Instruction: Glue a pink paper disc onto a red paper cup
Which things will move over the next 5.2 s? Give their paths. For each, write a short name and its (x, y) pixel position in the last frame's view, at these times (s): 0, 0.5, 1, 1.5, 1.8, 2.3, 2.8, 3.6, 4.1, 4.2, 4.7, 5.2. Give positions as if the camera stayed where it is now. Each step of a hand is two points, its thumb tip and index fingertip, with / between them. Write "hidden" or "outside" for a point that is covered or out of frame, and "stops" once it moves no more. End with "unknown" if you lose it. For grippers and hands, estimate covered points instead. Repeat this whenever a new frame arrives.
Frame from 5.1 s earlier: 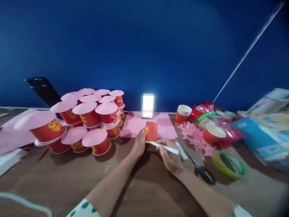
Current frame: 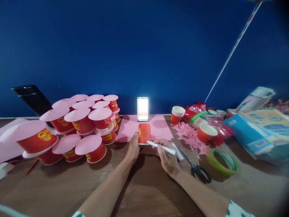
left hand: (137, 132)/(143, 137) (137, 132)/(143, 137) (139, 133)/(144, 137) (139, 133)/(146, 137) (140, 133)/(146, 137) (140, 133)/(146, 137) (139, 133)/(145, 137) (139, 133)/(144, 137) (136, 131)/(144, 131) (137, 130)/(144, 131) (136, 130)/(144, 131) (136, 131)/(144, 133)

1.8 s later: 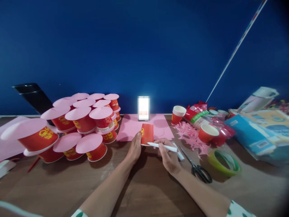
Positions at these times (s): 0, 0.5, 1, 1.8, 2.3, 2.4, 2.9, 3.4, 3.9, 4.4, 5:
left hand: (141, 132)/(147, 136) (141, 132)/(147, 136) (140, 132)/(146, 136) (140, 132)/(145, 136) (137, 129)/(145, 130) (138, 129)/(145, 130) (137, 129)/(145, 130) (137, 130)/(145, 132) (136, 130)/(144, 133) stops
right hand: (159, 143)/(155, 146) (158, 143)/(154, 146) (161, 141)/(156, 145) (162, 141)/(157, 145) (160, 143)/(158, 138) (160, 143)/(157, 139) (158, 146)/(154, 140) (156, 146)/(152, 140) (155, 147)/(150, 142) stops

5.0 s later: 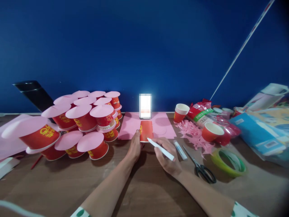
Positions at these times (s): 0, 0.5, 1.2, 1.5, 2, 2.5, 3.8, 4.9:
right hand: (156, 147)/(152, 142) (156, 147)/(152, 142) (158, 146)/(153, 141) (158, 146)/(152, 142) (159, 145)/(157, 143) (160, 144)/(157, 144) (160, 141)/(157, 144) (160, 141)/(158, 144)

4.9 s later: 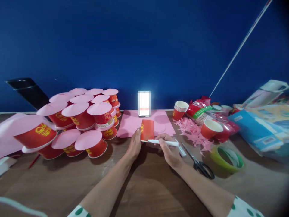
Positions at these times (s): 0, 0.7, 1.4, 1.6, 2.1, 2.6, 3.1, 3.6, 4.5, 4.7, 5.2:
left hand: (140, 128)/(147, 133) (141, 128)/(147, 133) (141, 128)/(147, 131) (141, 128)/(147, 133) (141, 128)/(147, 134) (137, 127)/(146, 129) (138, 128)/(145, 131) (138, 127)/(145, 131) (138, 126)/(145, 129) stops
right hand: (159, 138)/(157, 142) (161, 137)/(158, 140) (159, 139)/(157, 140) (158, 140)/(155, 141) (159, 140)/(156, 143) (160, 140)/(157, 136) (156, 144)/(151, 138) (158, 143)/(153, 138) (158, 144)/(154, 141) (160, 141)/(156, 138) (158, 143)/(154, 141)

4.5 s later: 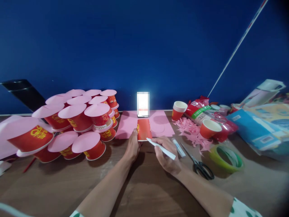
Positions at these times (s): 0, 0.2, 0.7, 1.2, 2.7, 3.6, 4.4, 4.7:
white glue pen: (161, 148) (162, 144) (161, 146) (162, 145) (165, 141) stops
right hand: (157, 145)/(152, 142) (158, 142)/(155, 139) (157, 144)/(153, 142) (158, 143)/(153, 140) (162, 136)/(158, 140) (160, 139)/(156, 140) stops

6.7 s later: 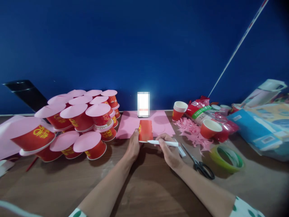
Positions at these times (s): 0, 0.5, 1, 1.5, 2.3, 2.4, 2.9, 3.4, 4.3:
right hand: (159, 138)/(157, 143) (162, 136)/(160, 142) (162, 137)/(159, 142) (162, 137)/(159, 142) (163, 136)/(161, 142) (165, 136)/(162, 141) (163, 137)/(160, 143) (162, 137)/(159, 141) (159, 139)/(155, 141)

